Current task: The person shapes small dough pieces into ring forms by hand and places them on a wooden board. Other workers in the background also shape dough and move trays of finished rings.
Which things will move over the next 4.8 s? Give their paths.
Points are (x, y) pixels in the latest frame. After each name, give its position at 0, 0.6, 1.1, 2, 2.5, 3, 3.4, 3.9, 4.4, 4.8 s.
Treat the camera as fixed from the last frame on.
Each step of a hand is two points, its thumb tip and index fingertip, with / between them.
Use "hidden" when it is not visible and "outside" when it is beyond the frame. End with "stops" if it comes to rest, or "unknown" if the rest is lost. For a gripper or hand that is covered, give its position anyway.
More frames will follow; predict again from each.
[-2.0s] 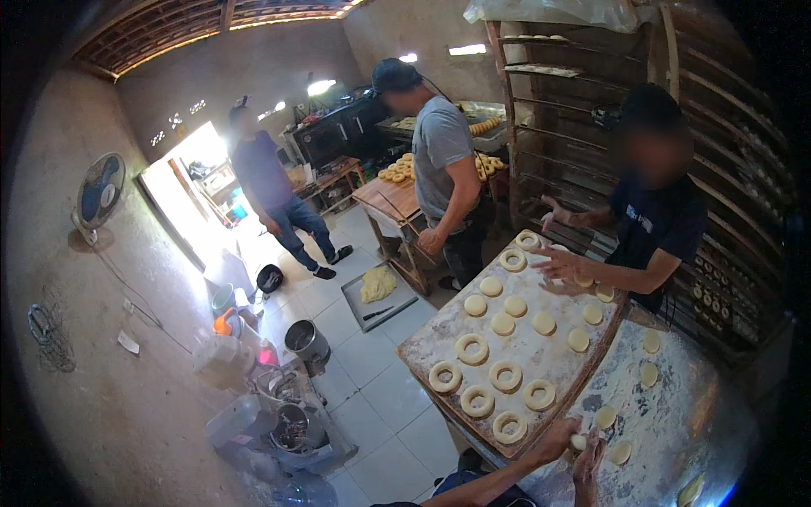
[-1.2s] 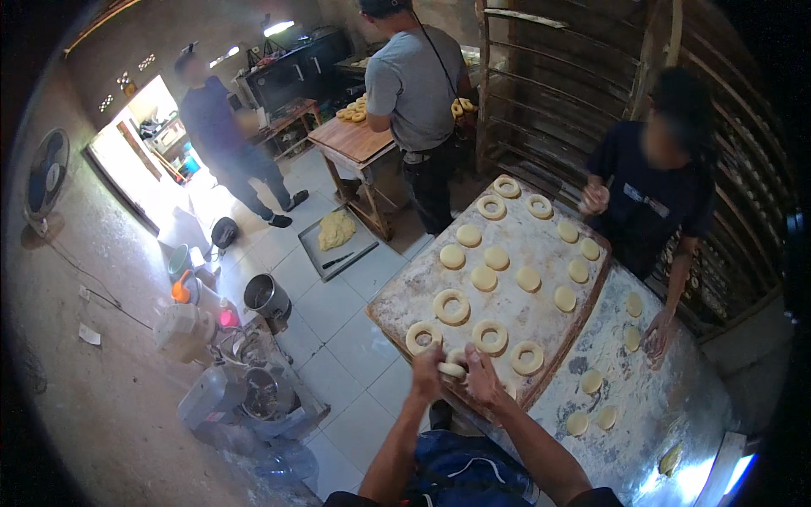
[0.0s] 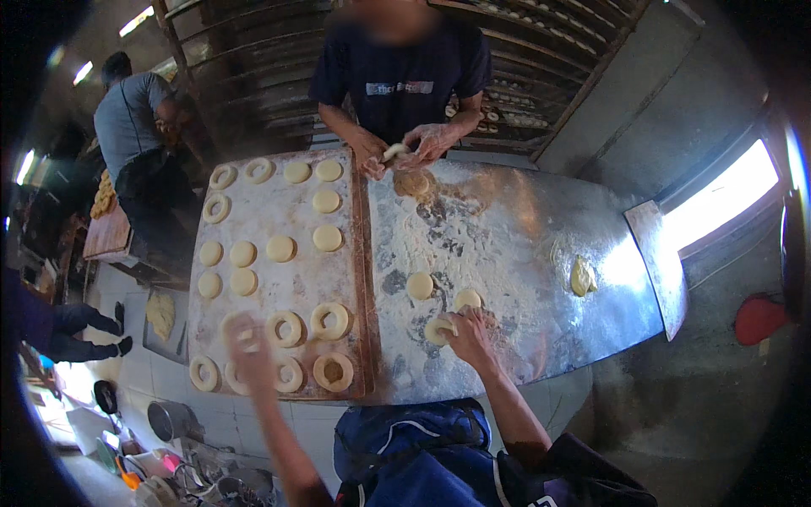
dough piece: (440, 330) (471, 331) (483, 339) (469, 343) (429, 357) (338, 378) (261, 382) (196, 333) (205, 328) (217, 289)
dough piece: (243, 281) (243, 281) (243, 281) (243, 281) (243, 281) (243, 281) (243, 281) (243, 281) (246, 282) (344, 313)
left hand: (261, 332)/(251, 324) (466, 336)/(457, 326) (466, 344)/(459, 333) (441, 332)/(445, 345) (403, 341)/(412, 345) (319, 359)/(337, 358) (245, 367)/(267, 370) (181, 318)/(186, 325) (201, 317)/(193, 317) (225, 290)/(213, 284)
right hand: (449, 328)/(453, 314) (468, 338)/(482, 308) (490, 315)/(474, 324) (468, 330)/(461, 346) (438, 339)/(426, 352) (352, 355)/(359, 374) (276, 367)/(285, 368) (209, 324)/(211, 292) (255, 285)/(249, 264) (342, 321)/(347, 302)

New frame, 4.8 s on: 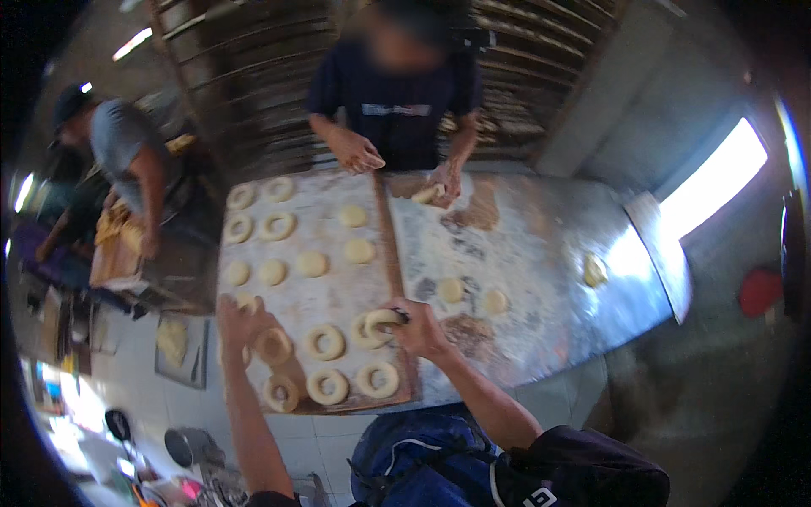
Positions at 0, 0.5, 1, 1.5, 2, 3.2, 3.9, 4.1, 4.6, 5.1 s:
dough piece: (247, 308) (234, 351) stops
dough piece: (384, 319) (496, 323) (516, 321) (524, 323) (485, 324) (424, 326) (384, 309) (367, 269) (368, 282) (367, 285)
dough piece: (450, 290) (450, 290) (450, 290) (450, 290) (450, 290) (450, 290) (450, 290) (450, 290) (449, 289) (466, 299)
left hand: (254, 309)/(241, 303) (485, 329)/(476, 312) (517, 329)/(511, 321) (522, 328)/(509, 306) (468, 311)/(472, 319) (404, 310)/(412, 322) (353, 287)/(368, 299) (339, 264)/(343, 272) (362, 276)/(351, 273) (465, 304)/(461, 298)
right hand: (383, 327)/(386, 308) (512, 327)/(520, 320) (519, 329)/(525, 303) (532, 303)/(516, 305) (501, 301)/(486, 316) (432, 307)/(436, 332) (392, 292)/(388, 300) (376, 282)/(390, 263) (455, 289)/(461, 276) (472, 305)/(479, 282)

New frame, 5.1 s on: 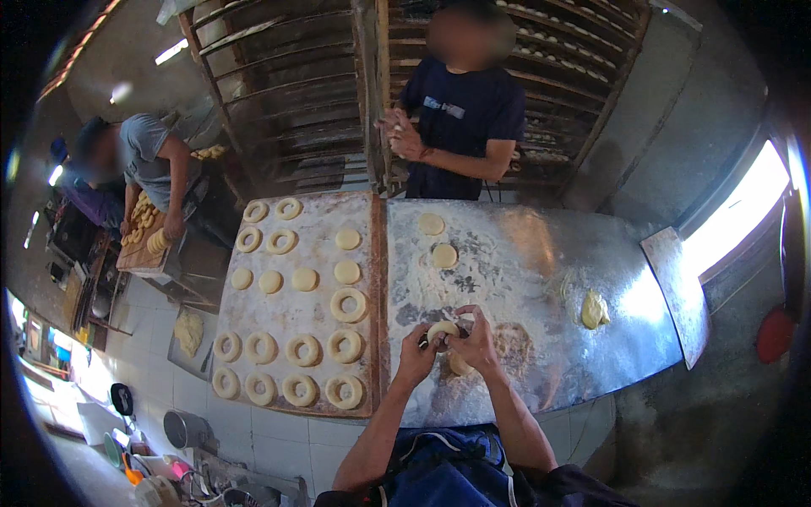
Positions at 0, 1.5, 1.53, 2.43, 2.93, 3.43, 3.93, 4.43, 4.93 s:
dough piece: (442, 331) (443, 351) (440, 351) (380, 349) (304, 305) stops
dough piece: (346, 271) (346, 271) (346, 271) (346, 271) (346, 271) (348, 271) (421, 316) (502, 346) (512, 352)
dough piece: (304, 279) (304, 279) (304, 279) (304, 279) (304, 279) (304, 279) (418, 325) (438, 324) (438, 324)
left hand: (440, 335)/(438, 329) (419, 331)/(431, 344) (415, 331)/(428, 344) (359, 330)/(368, 343) (286, 299)/(293, 312) (305, 304)/(297, 300) (320, 280)/(308, 274) (472, 341)/(466, 325) (511, 356)/(508, 350)
right hand: (447, 337)/(458, 315) (454, 329)/(455, 352) (451, 329)/(452, 353) (382, 332)/(387, 347) (305, 315)/(319, 303) (351, 277)/(356, 261) (424, 325)/(425, 307) (512, 348)/(520, 340) (515, 359)/(524, 340)

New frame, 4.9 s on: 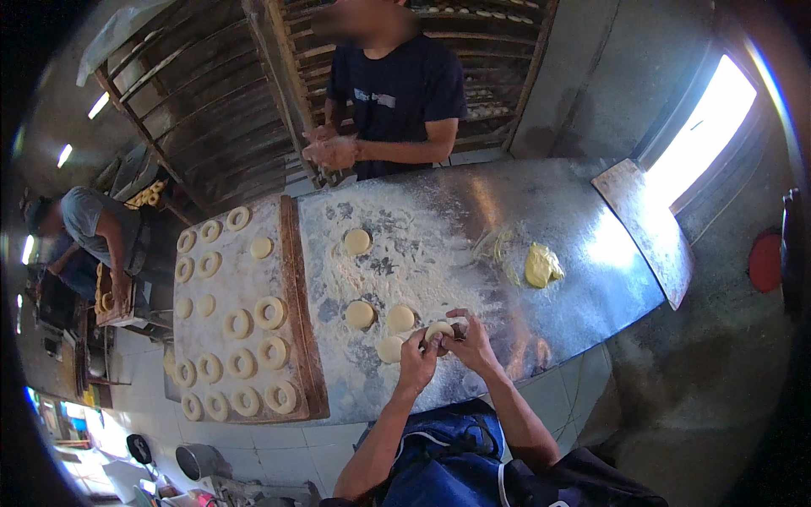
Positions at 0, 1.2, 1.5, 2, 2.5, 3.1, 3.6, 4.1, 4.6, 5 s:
dough piece: (438, 332) (404, 342) (377, 344) (338, 342) (279, 346) (212, 336) (217, 336) (213, 332) (206, 331) (206, 331)
dough piece: (205, 304) (205, 304) (205, 304) (205, 304) (205, 304) (205, 304) (201, 305) (369, 336) (429, 308) (417, 324)
left hand: (438, 336)/(436, 331) (385, 330)/(392, 337) (359, 329)/(367, 339) (307, 330)/(322, 340) (255, 334)/(266, 342) (193, 328)/(195, 334) (206, 332)/(199, 330) (211, 330)/(201, 323) (302, 312)/(289, 298) (419, 331)/(415, 321)
right hand: (443, 340)/(451, 316) (414, 322)/(409, 337) (382, 325)/(381, 331) (344, 326)/(343, 343) (273, 342)/(281, 338) (211, 322)/(212, 301) (209, 307)/(202, 294) (377, 341)/(376, 326) (437, 306)/(443, 296) (428, 332)/(433, 312)

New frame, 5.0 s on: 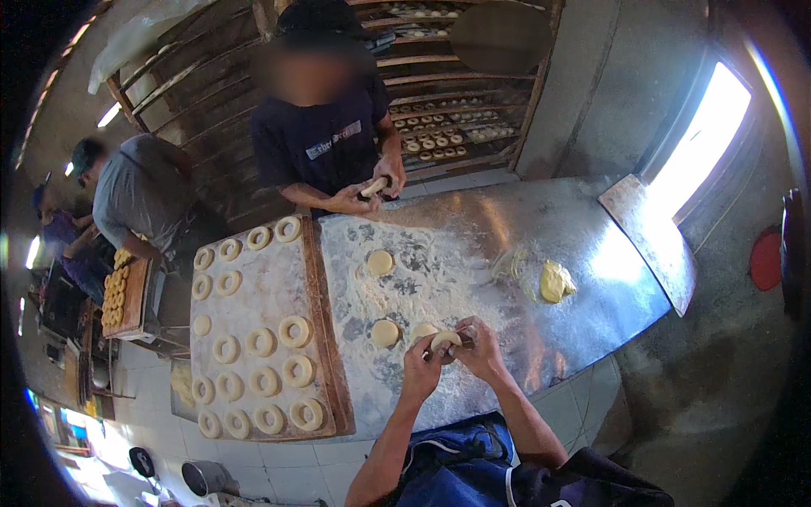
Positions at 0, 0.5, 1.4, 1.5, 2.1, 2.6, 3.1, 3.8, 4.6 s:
dough piece: (384, 333) (384, 333) (384, 333) (384, 333) (384, 333) (384, 333) (384, 333) (412, 322) (408, 338)
dough piece: (445, 340) (456, 347) (415, 356) (403, 359) (360, 361) (299, 321) (294, 299) stops
left hand: (446, 347)/(441, 337) (454, 354)/(441, 336) (398, 340)/(406, 350) (377, 344)/(392, 352) (329, 347)/(345, 356) (275, 311)/(288, 314) (285, 298)/(273, 290) (410, 326)/(405, 322) (387, 338)/(378, 327)
right hand: (453, 347)/(458, 328) (466, 331)/(457, 339) (415, 339)/(416, 346) (413, 338)/(410, 345) (368, 349)/(369, 352) (296, 310)/(303, 312) (388, 320)/(388, 296) (415, 328)/(424, 303) (415, 313)/(400, 331)

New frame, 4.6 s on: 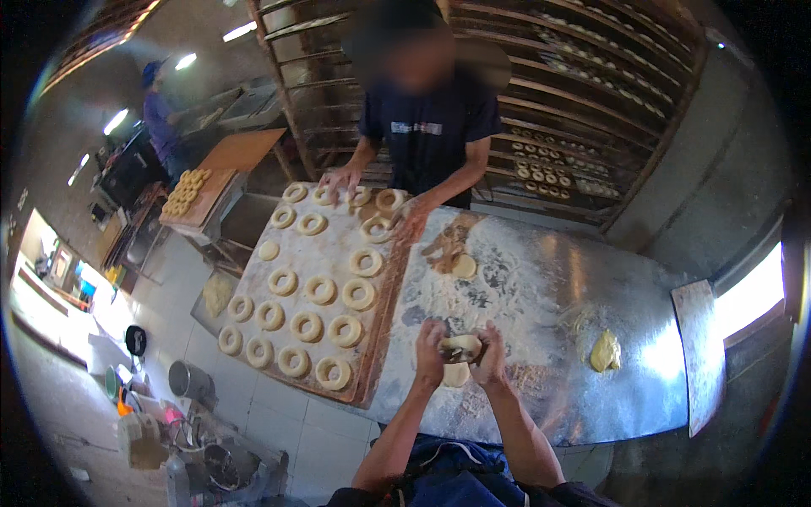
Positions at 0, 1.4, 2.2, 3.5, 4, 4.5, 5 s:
dough piece: (461, 345) (414, 346) (335, 333) (252, 273) stops
dough piece: (267, 250) (267, 250) (267, 250) (312, 274) (423, 348) (423, 358) (436, 377)
left hand: (443, 336)/(440, 323) (385, 324)/(398, 335) (301, 315)/(312, 327) (237, 287)/(233, 282) (319, 322)/(320, 315) (416, 364)/(416, 353) (435, 379)/(431, 366)
right hand: (479, 324)/(457, 336) (416, 335)/(419, 343) (335, 318)/(342, 325) (319, 275)/(319, 262) (430, 345)/(440, 340) (426, 367)/(444, 348) (457, 362)/(449, 364)

